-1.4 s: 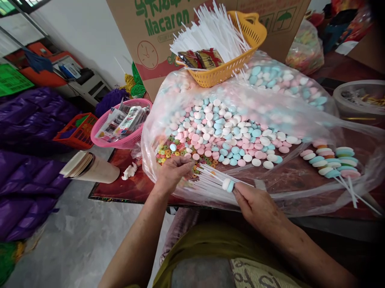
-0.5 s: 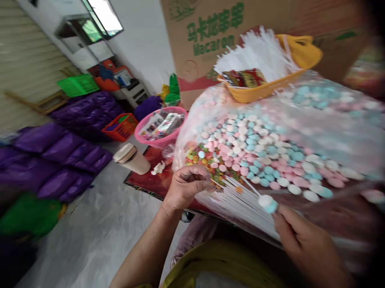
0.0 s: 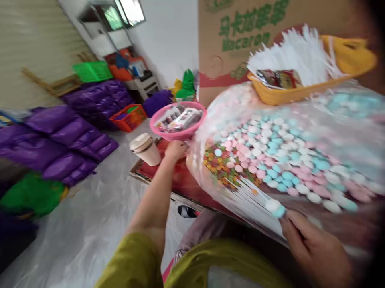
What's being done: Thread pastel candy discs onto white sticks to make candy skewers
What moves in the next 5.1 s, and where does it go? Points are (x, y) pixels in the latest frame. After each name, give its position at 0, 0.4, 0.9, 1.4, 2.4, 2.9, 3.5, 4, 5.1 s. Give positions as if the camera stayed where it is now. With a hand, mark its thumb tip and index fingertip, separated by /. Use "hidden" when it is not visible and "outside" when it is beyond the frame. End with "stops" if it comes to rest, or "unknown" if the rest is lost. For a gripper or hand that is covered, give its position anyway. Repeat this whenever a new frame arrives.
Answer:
white stick with blue and white candies: (304, 208) (311, 206) (291, 217) (284, 215) (307, 214) (294, 211) (288, 218) (290, 184) (303, 183)
orange candy ring: hidden hidden (272, 188) (258, 188) (301, 206) (287, 204) (279, 211) (283, 176) (300, 175)
left hand: (184, 147)/(184, 149) (259, 192)/(259, 195) (278, 188)/(266, 188) (265, 189)/(254, 187) (266, 179)/(261, 182) (279, 181)/(268, 178) (281, 195)/(272, 192) (263, 182)/(268, 182) (305, 199)/(293, 181)

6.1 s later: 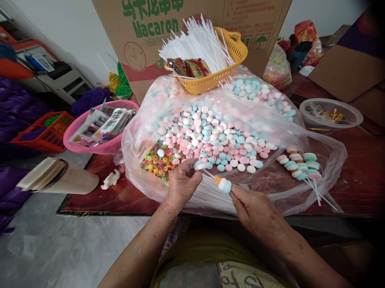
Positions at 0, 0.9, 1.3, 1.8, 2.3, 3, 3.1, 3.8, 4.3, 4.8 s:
white stick with blue and white candies: (224, 185) (223, 187) (217, 191) (213, 188) (218, 179) (234, 175) (236, 177) (229, 180) (228, 184) (221, 186)
orange candy ring: (217, 180) (216, 182) (211, 184) hidden hidden hidden hidden hidden hidden hidden
white candy disc: (200, 166) (200, 168) (201, 172) (209, 183) (215, 175) (229, 170) (231, 172) (224, 177) (223, 180) (215, 181)
blue candy disc: (197, 164) (197, 166) (199, 170) (206, 171) (213, 172) (225, 166) (227, 169) (220, 174) (219, 177) (211, 179)
left hand: (201, 172)/(199, 161) (197, 174)/(198, 163) (201, 177)/(203, 168) (207, 188)/(212, 178) (206, 186)/(210, 170) (211, 165)/(212, 162) (212, 164)/(214, 162) (201, 168)/(200, 169) (201, 177)/(200, 179) (209, 174)/(204, 174)
right hand: (234, 196)/(235, 205) (234, 199)/(234, 207) (229, 204)/(226, 208) (224, 198)/(221, 203) (226, 187)/(226, 195) (242, 185)/(244, 195) (244, 187)/(245, 196) (240, 191)/(242, 200) (238, 194)/(240, 203) (232, 197)/(232, 205)

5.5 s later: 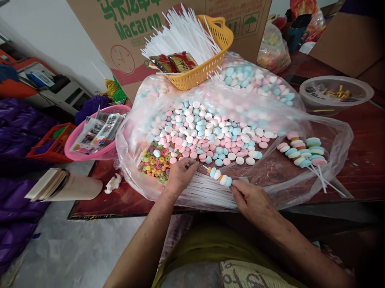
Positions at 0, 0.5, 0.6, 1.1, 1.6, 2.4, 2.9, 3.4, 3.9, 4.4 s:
white stick with blue and white candies: (221, 178) (216, 185) (218, 177) (211, 153) (213, 154) (221, 182) (210, 181) (204, 181) (201, 182) (219, 173)
white candy disc: (217, 174) (213, 182) (214, 173) (209, 148) (210, 146) (215, 177) hidden hidden hidden hidden
blue candy disc: (213, 172) (209, 179) (210, 171) (206, 146) (209, 143) (210, 175) hidden hidden hidden hidden
blue and white candy disc: hidden hidden hidden (195, 163) (208, 168) (196, 163) (197, 166) (191, 167) (196, 174) (208, 164)
left hand: (197, 165)/(197, 167) (206, 172)/(203, 171) (204, 167)/(200, 166) (196, 167)/(198, 164) (210, 173)/(205, 160) (198, 168)/(194, 158) (193, 171)/(196, 162) (188, 155)/(189, 158) (193, 158)/(193, 168) (192, 152)/(202, 155)
right hand: (233, 188)/(235, 197) (227, 191)/(229, 201) (228, 186)/(232, 196) (210, 164)/(210, 162) (214, 168)/(214, 167) (233, 194)/(230, 200) (219, 196)/(222, 205) (215, 193)/(222, 202) (209, 193)/(210, 201) (237, 188)/(233, 194)

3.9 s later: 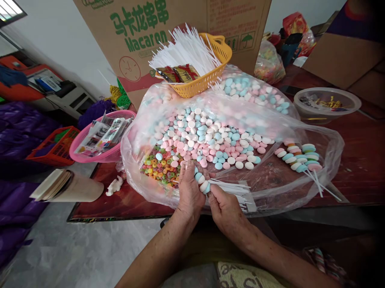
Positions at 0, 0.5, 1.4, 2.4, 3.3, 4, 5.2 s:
white stick with blue and white candies: (203, 183) (219, 176) (294, 163) stops
white stick with white candies: hidden hidden hidden (263, 151) hidden (244, 199) (213, 171)
blue and white candy disc: (198, 176) (210, 167) hidden hidden hidden hidden hidden
white candy disc pair: hidden hidden hidden hidden hidden (212, 188) (199, 163)
left hand: (195, 161)/(196, 170) (196, 154)/(204, 158) (223, 194)/(219, 197) (236, 168)/(234, 170) (205, 174)/(208, 174) (218, 192)/(218, 183) (203, 167)/(199, 160)
right hand: (211, 195)/(212, 203) (238, 190)/(233, 196) (259, 160)/(260, 161) (266, 160)/(262, 162) unknown

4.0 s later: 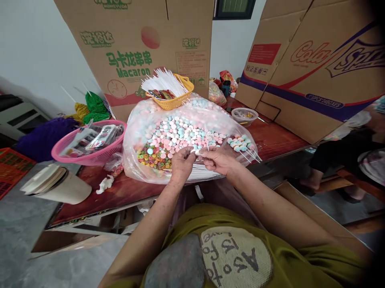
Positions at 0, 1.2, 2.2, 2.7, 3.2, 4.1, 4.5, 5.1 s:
white stick with white candies: (208, 149) (192, 152) (188, 160) (200, 153) (191, 164) (183, 164) (185, 167) (193, 162)
white candy disc pair: (192, 153) (182, 146) (184, 157) (200, 153) (191, 164) (183, 164) (185, 167) (193, 162)
orange candy ring: hidden hidden hidden hidden hidden (169, 157) (173, 159) (189, 160)
left hand: (196, 152)/(195, 150) (186, 147)/(182, 145) (185, 159)/(184, 155) (177, 157)/(177, 158) (168, 166)/(168, 168) (169, 156)/(166, 158) (175, 157)/(172, 160) (178, 163)/(179, 164)
right hand: (198, 153)/(203, 153) (202, 156)/(194, 152) (199, 164)/(192, 162) (200, 158)/(203, 164) (198, 165)/(198, 171) (193, 167)/(193, 171) (197, 169)/(194, 172) (198, 164)/(200, 171)

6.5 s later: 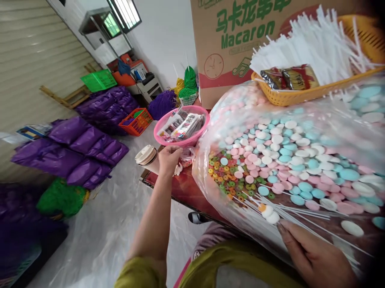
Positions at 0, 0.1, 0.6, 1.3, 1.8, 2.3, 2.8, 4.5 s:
white stick with white candies: (271, 214) (273, 214) (295, 217) (279, 217) (276, 216) (267, 215) (264, 216) (304, 188)
white candy disc pair: (271, 215) (273, 215) (296, 217) (280, 218) (277, 217) (268, 217) (263, 217) (304, 190)
orange candy ring: (263, 208) (264, 208) (287, 209) (271, 211) (268, 209) (259, 209) (255, 210) (301, 181)
left hand: (184, 149)/(181, 151) (188, 152)/(187, 153) (239, 188)/(239, 190) (190, 151)/(190, 151) (234, 192)/(232, 191) (238, 197)/(239, 192) (249, 202)/(251, 198) (295, 188)/(288, 186)
right hand: (283, 234)/(278, 229) (284, 234)/(280, 233) (305, 234)/(301, 242) (291, 235)/(289, 239) (292, 233)/(293, 244) (286, 233)/(280, 240) (283, 237)/(277, 238) (299, 196)/(289, 190)

